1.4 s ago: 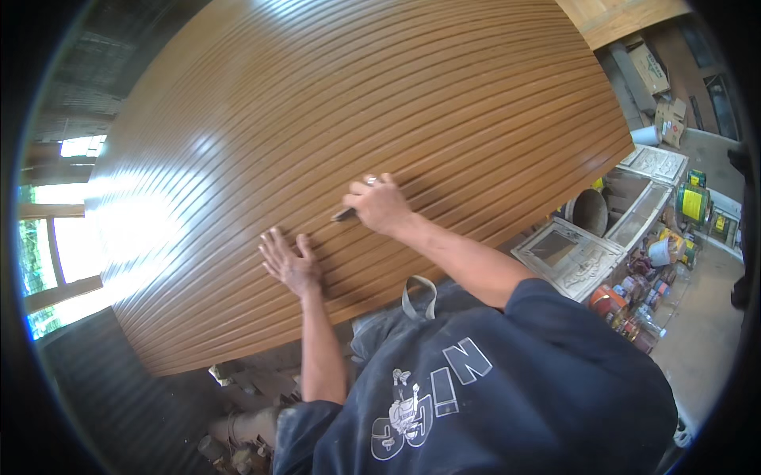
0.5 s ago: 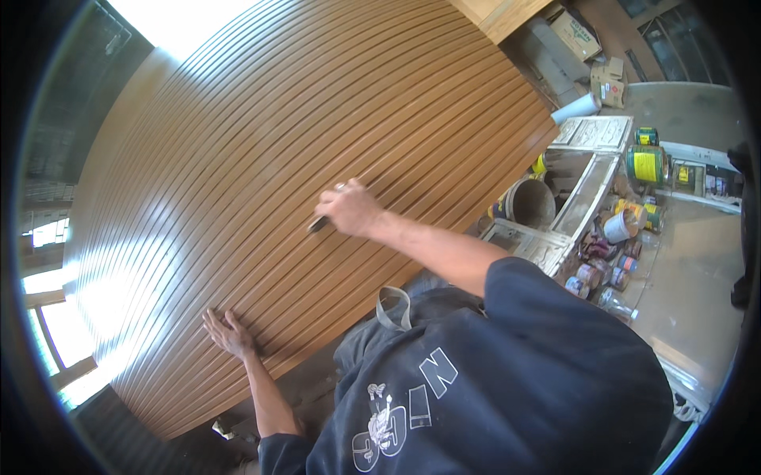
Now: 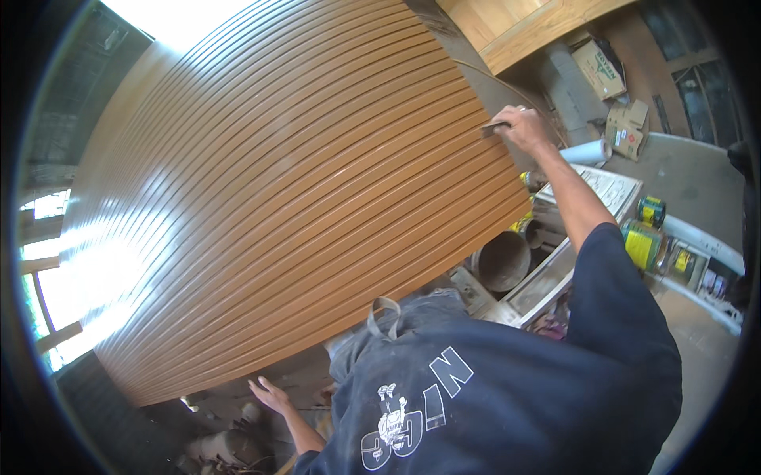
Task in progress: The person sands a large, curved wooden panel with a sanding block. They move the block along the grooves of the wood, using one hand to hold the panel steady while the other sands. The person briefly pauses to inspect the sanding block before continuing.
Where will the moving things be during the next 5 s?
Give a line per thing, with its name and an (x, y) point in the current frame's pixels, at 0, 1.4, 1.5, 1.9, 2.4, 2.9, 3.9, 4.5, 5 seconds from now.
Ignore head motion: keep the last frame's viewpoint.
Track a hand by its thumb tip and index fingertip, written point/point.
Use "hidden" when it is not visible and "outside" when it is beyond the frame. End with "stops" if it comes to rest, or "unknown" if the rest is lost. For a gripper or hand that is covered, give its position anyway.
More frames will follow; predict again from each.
flat gray sanding block: (493, 127) (427, 189) (460, 170) (366, 227) (456, 172) (229, 306) (472, 153) (274, 265) (194, 316)
left hand: (259, 378)/(248, 380) (348, 351)/(340, 347) (339, 349)/(337, 349) (357, 347)/(349, 347) (381, 365)/(374, 365) (342, 393)/(342, 390) (344, 365)/(341, 363) (355, 389)/(355, 386) (350, 425)/(353, 422)
right hand: (496, 127)/(494, 123) (444, 178)/(435, 180) (466, 165)/(460, 165) (375, 217)/(369, 219) (462, 166)/(451, 168) (227, 302)/(228, 299) (473, 156)/(468, 151) (280, 262)/(270, 263) (196, 313)/(191, 312)

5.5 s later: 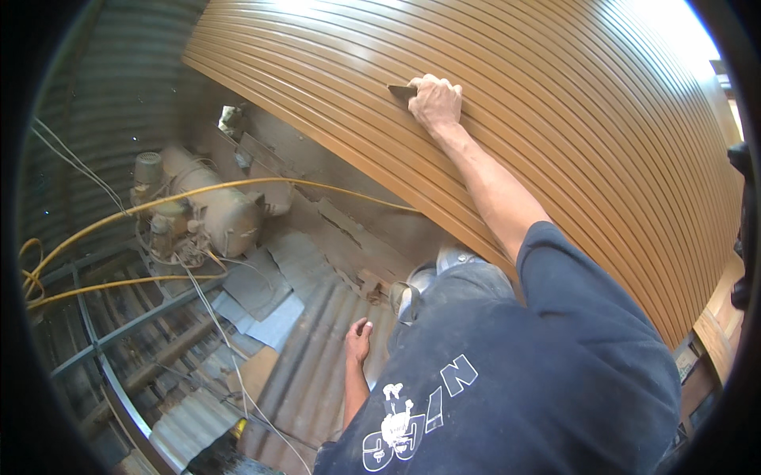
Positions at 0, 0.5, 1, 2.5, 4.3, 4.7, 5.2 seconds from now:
flat gray sanding block: (404, 93) (405, 88) (440, 111) (331, 59) (230, 23) (227, 21) (267, 27)
left hand: (370, 324)/(364, 320) (330, 247)/(328, 242) (284, 205)/(285, 205) (265, 70)/(250, 63) (228, 45)/(214, 42) (222, 40)/(209, 39) (220, 40)/(205, 38)
right hand: (420, 90)/(413, 88) (403, 95)/(415, 90) (427, 111)/(443, 107) (325, 64)/(336, 58) (231, 23)/(235, 20) (227, 21)/(232, 18) (265, 30)/(269, 25)

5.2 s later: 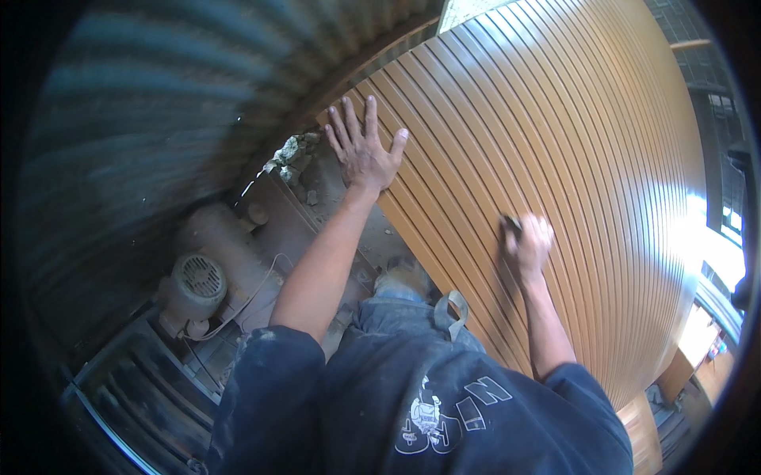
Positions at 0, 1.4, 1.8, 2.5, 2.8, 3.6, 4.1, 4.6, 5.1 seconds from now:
flat gray sanding block: (511, 224) (504, 235) (407, 80) (413, 84) (480, 184) (533, 302) (520, 279) (539, 323) (557, 374)
left hand: (403, 134)/(369, 97) (392, 116)/(357, 82) (409, 130)/(374, 94) (410, 135)/(375, 97) (406, 133)/(372, 95) (370, 97)/(340, 70) (501, 284)/(533, 274) (537, 314)/(543, 320) (556, 366)/(559, 368)
right hand: (505, 221)/(514, 224) (509, 249)/(508, 230) (417, 92)/(412, 72) (423, 104)/(423, 83) (483, 200)/(481, 178) (535, 311)/(536, 299) (522, 281)/(521, 276) (536, 326)/(541, 322) (554, 374)/(562, 371)

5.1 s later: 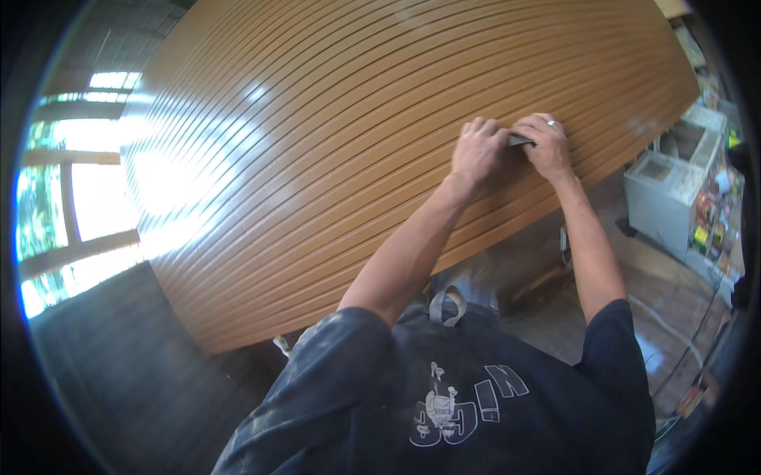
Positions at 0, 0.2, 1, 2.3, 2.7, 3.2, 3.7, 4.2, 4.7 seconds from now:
flat gray sanding block: (517, 140) (519, 139) (294, 252) (303, 249) (343, 221) (392, 197) (320, 243) (415, 187) (514, 132)
left hand: (494, 147)/(502, 137) (502, 145)/(508, 136) (288, 259)/(289, 247) (297, 255)/(301, 243) (329, 229)/(336, 217) (376, 206)/(385, 190) (313, 245)/(319, 231) (401, 192)/(409, 178) (500, 135)/(506, 127)
right hand: (520, 144)/(509, 132) (526, 141)/(517, 128) (301, 247)/(298, 245) (521, 216)/(520, 209) (538, 237)/(536, 232) (542, 271)/(542, 265) (522, 286)/(522, 281) (536, 306)/(537, 300) (534, 329)/(535, 324)

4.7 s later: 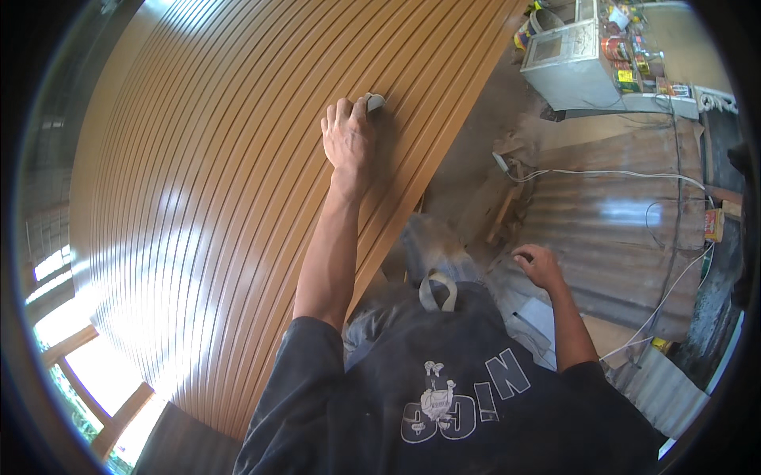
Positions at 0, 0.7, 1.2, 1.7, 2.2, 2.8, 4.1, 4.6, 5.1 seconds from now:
flat gray sanding block: (372, 103) (334, 165) (342, 149) (445, 1) (390, 80) (420, 35) outside outside outside
left hand: (361, 115)/(363, 104) (326, 183)/(326, 162) (332, 161)/(335, 145) (440, 7)/(437, 7) (383, 91)/(385, 71) (408, 43)/(415, 25) (443, 1)/outside outside outside
right hand: (517, 260)/(515, 255) (544, 200)/(543, 196) (528, 276)/(528, 272) (555, 215)/(553, 213) (450, 95)/(448, 58) (479, 1)/outside outside stops

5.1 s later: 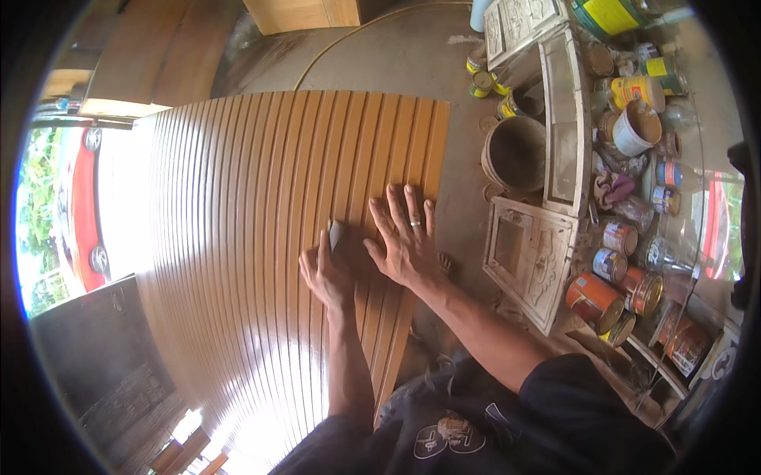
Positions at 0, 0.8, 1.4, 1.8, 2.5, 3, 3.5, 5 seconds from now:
flat gray sanding block: (334, 236) (361, 93) (360, 89) (316, 413) (346, 431) (370, 408) (421, 158) (387, 126)
left hand: (334, 243)/(325, 222) (350, 116)/(347, 99) (352, 106)/(349, 96) (319, 411)/(315, 405) (344, 432)/(333, 426) (362, 410)/(356, 405) (402, 262)/(395, 268) (348, 318)/(325, 338)
right hand: (371, 241)/(375, 200) (377, 241)/(378, 205) (378, 238)/(379, 199) (379, 222)/(380, 188) (358, 432)/(340, 427) (360, 411)/(344, 390) (394, 150)/(384, 136) (383, 137)/(375, 151)

